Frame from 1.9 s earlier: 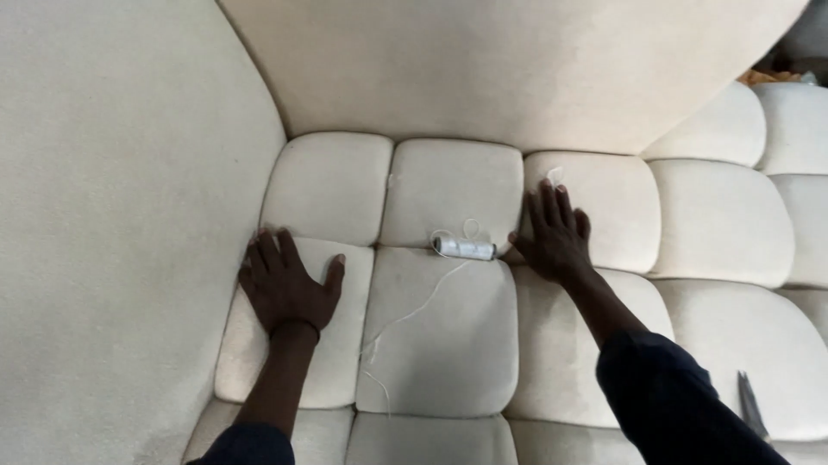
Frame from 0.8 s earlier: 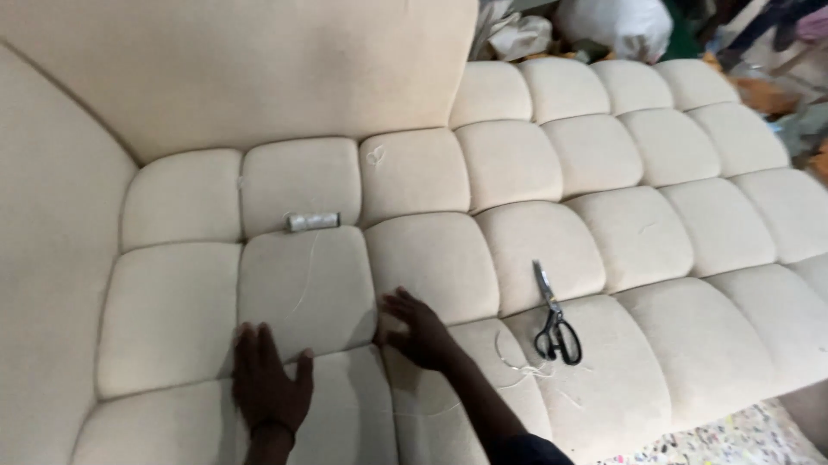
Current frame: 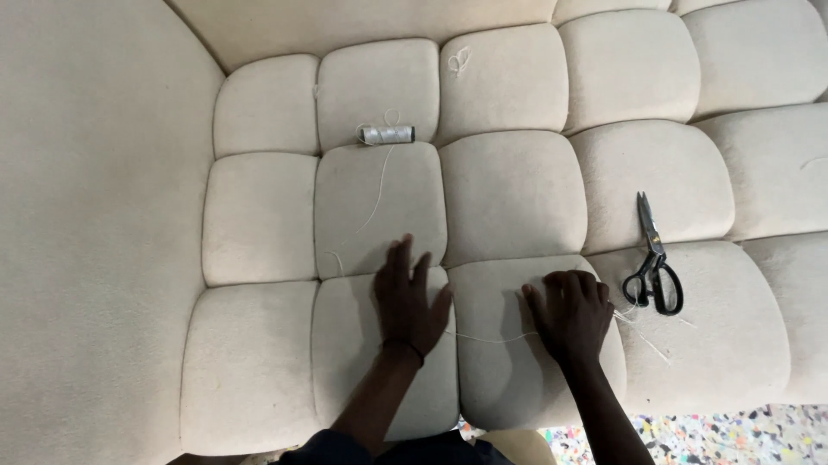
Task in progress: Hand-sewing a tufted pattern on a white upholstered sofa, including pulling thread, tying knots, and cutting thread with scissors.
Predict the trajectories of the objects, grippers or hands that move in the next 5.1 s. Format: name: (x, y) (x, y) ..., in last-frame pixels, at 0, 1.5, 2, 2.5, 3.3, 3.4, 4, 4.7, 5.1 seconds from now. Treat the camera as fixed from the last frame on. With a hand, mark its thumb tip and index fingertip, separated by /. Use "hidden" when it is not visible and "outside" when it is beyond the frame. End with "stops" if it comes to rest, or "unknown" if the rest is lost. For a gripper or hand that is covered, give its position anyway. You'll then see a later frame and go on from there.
curved needle with white thread: (618, 316) (582, 177) (660, 196) (704, 207) (702, 224) (699, 226) (701, 228) (620, 244) (627, 250)
left hand: (450, 285)/(429, 257) (510, 310)/(485, 265) (547, 219)/(521, 201) (589, 170)/(535, 131) (584, 167)/(536, 129) (586, 164)/(535, 128) (584, 162)/(537, 128) (612, 256)/(589, 234) (617, 247)/(600, 231)
right hand: (528, 285)/(552, 285) (585, 210)/(605, 208) unknown

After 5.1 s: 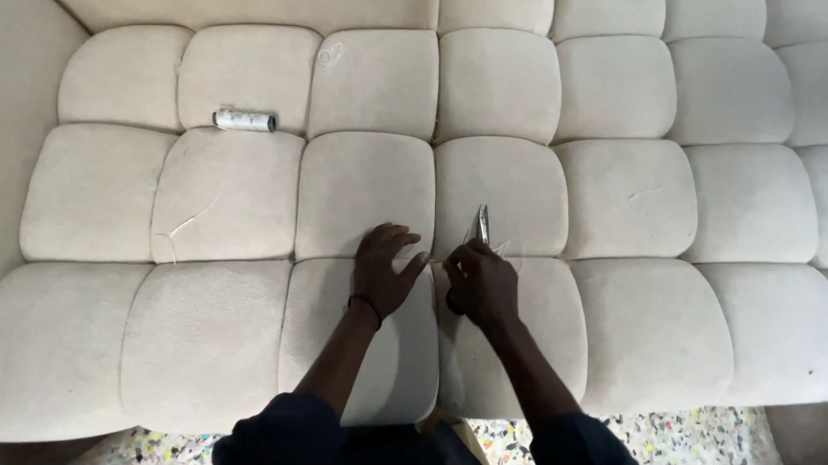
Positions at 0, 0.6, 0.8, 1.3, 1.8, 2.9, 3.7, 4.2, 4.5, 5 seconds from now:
curved needle with white thread: (442, 262) (377, 302) (376, 337) (381, 337) (407, 327) (388, 322) (400, 308) (400, 312) (397, 315) (404, 317)
left hand: (428, 259)/(420, 242) (342, 286)/(349, 296) (347, 297)/(351, 321) (338, 307)/(389, 350) (408, 348)/(396, 337) (368, 311)/(379, 292) (383, 320)/(384, 327) (389, 314)/(396, 319) (396, 324)/(399, 328) (398, 328)/(401, 331)
right hand: (450, 264)/(453, 270) (385, 315)/(387, 315) (381, 340)/(388, 338) (389, 352)/(397, 334) (413, 332)/(411, 338) (392, 319)/(390, 277) (419, 299)/(418, 297) (400, 311)/(401, 312) (400, 316)/(399, 313) (407, 318)/(406, 311)

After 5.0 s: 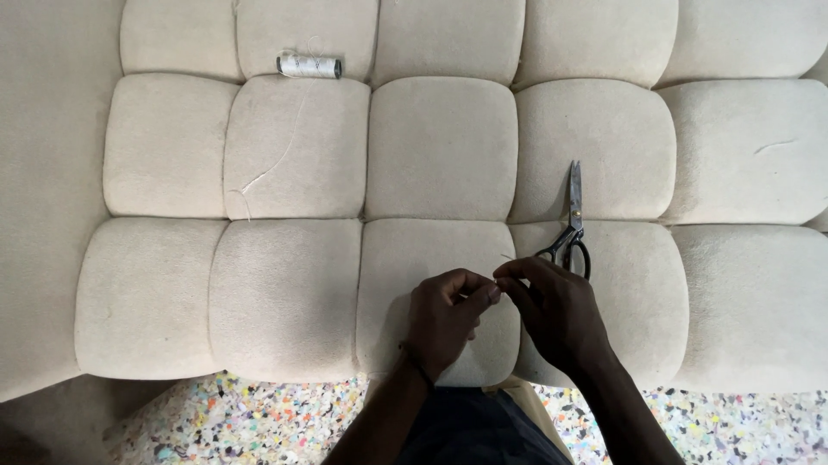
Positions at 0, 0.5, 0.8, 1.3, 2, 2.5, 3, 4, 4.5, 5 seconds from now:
curved needle with white thread: (498, 278) (498, 284) (485, 288) (479, 289) (510, 282) (495, 292) (505, 282) (481, 273) (515, 278) (507, 266)
left hand: (496, 290)/(496, 293) (492, 285)/(499, 291) (479, 270)/(481, 277) (477, 272)/(484, 280) (486, 283)/(491, 288) (480, 287)/(483, 292) (489, 297)/(492, 300) (471, 252)/(480, 249) (512, 290)/(510, 292) (487, 249)/(490, 260)
right hand: (500, 279)/(497, 272) (503, 279)/(501, 274) (491, 290)/(488, 284) (488, 282)/(487, 280) (532, 274)/(533, 274) (537, 261)/(526, 272) (511, 267)/(505, 275) (483, 290)/(495, 296) (517, 252)/(525, 260) (518, 261)/(518, 276)

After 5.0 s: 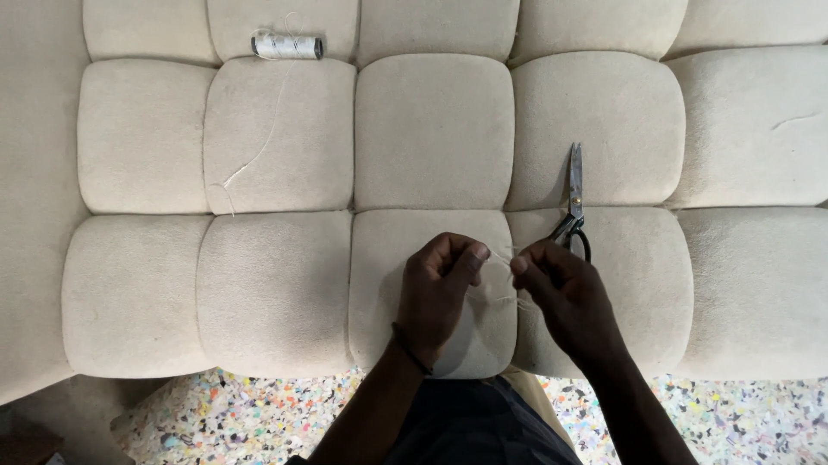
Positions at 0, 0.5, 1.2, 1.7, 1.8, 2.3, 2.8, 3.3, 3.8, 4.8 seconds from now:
black-handled scissors: (574, 212) (574, 212) (574, 212) (574, 212) (574, 212) (574, 212) (574, 212) (574, 212) (577, 221) (534, 360)
curved needle with white thread: (503, 262) (490, 272) (509, 264) (524, 278) (527, 274) (529, 265) (540, 285) (509, 317) (501, 310) (476, 261)
left hand: (482, 246)/(485, 256) (478, 241)/(479, 248) (486, 260)/(487, 265) (499, 274)/(503, 277) (506, 282)/(511, 282) (513, 277)/(515, 276) (504, 292)/(510, 291) (476, 307)/(480, 308) (477, 288)/(485, 281) (471, 261)/(477, 269)
right hand: (515, 256)/(515, 271) (500, 256)/(514, 244) (525, 262)/(523, 275) (546, 279)/(548, 285) (551, 270)/(550, 271) (553, 268)/(531, 274) (566, 277)/(566, 289) (580, 276)/(582, 266) (555, 251)/(566, 253) (575, 419)/(569, 434)

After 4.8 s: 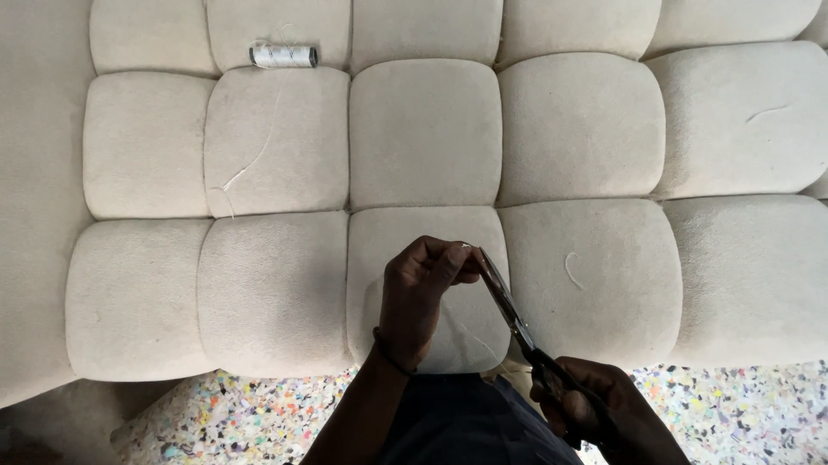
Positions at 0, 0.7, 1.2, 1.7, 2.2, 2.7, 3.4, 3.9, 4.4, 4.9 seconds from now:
black-handled scissors: (525, 338) (518, 346) (515, 350) (647, 273) (636, 183) (369, 251) (448, 165) (646, 168) stops
curved needle with white thread: (467, 248) (466, 254) (471, 266) (428, 319) (474, 327) (524, 336) (618, 250) (669, 204) (551, 77) (543, 50)
left hand: (462, 247)/(469, 256) (464, 259)/(470, 263) (471, 267)/(474, 268) (410, 292)/(415, 295) (274, 333)/(269, 318) (331, 240)/(323, 223) (440, 147)/(454, 125) (477, 78)/(488, 55) (488, 106)/(479, 79) (498, 52)/(506, 35)
right hand: (566, 394)/(564, 414) (560, 388)/(555, 421) (545, 352)/(527, 392) (632, 322)/(621, 318) (606, 216)/(628, 218) (380, 291)/(390, 271) (443, 212)/(433, 211) (606, 197)/(640, 190) (538, 88)/(564, 71) (553, 46)/(556, 55)

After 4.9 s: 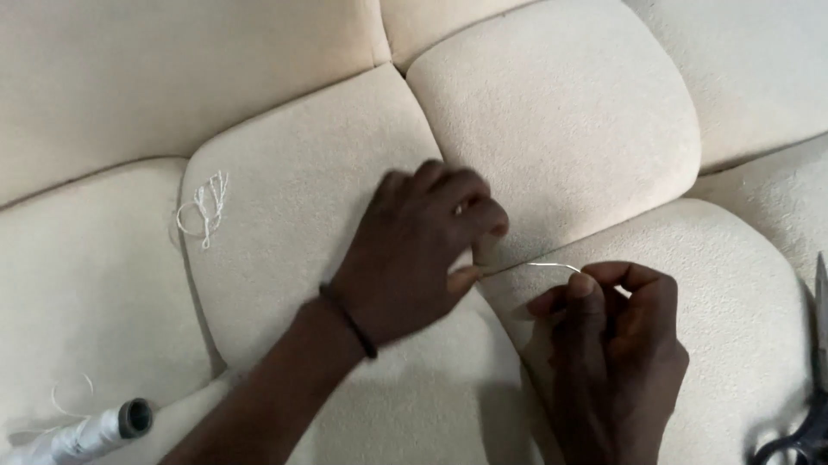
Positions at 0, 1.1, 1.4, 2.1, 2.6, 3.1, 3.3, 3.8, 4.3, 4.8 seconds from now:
curved needle with white thread: (559, 266) (536, 281) (548, 285) (616, 437) (606, 426) (611, 441) (607, 445) outside (493, 261) (505, 276)
left hand: (475, 281)/(479, 259) (455, 247)/(476, 241) (436, 256)/(473, 262) (457, 252)/(467, 264) (457, 252)/(476, 249) (454, 244)/(476, 251) (457, 238)/(477, 251) (461, 237)/(475, 248) (458, 257)/(465, 220) (466, 238)/(463, 122)
right hand: (582, 265)/(586, 268) (539, 289)/(547, 287) (526, 284)/(543, 286) (518, 291)/(528, 301) (506, 303)/(535, 254) (513, 294)/(537, 264) (507, 297)/(529, 270) (500, 277)/(507, 268) (500, 298)/(508, 293) (505, 278)/(521, 275)

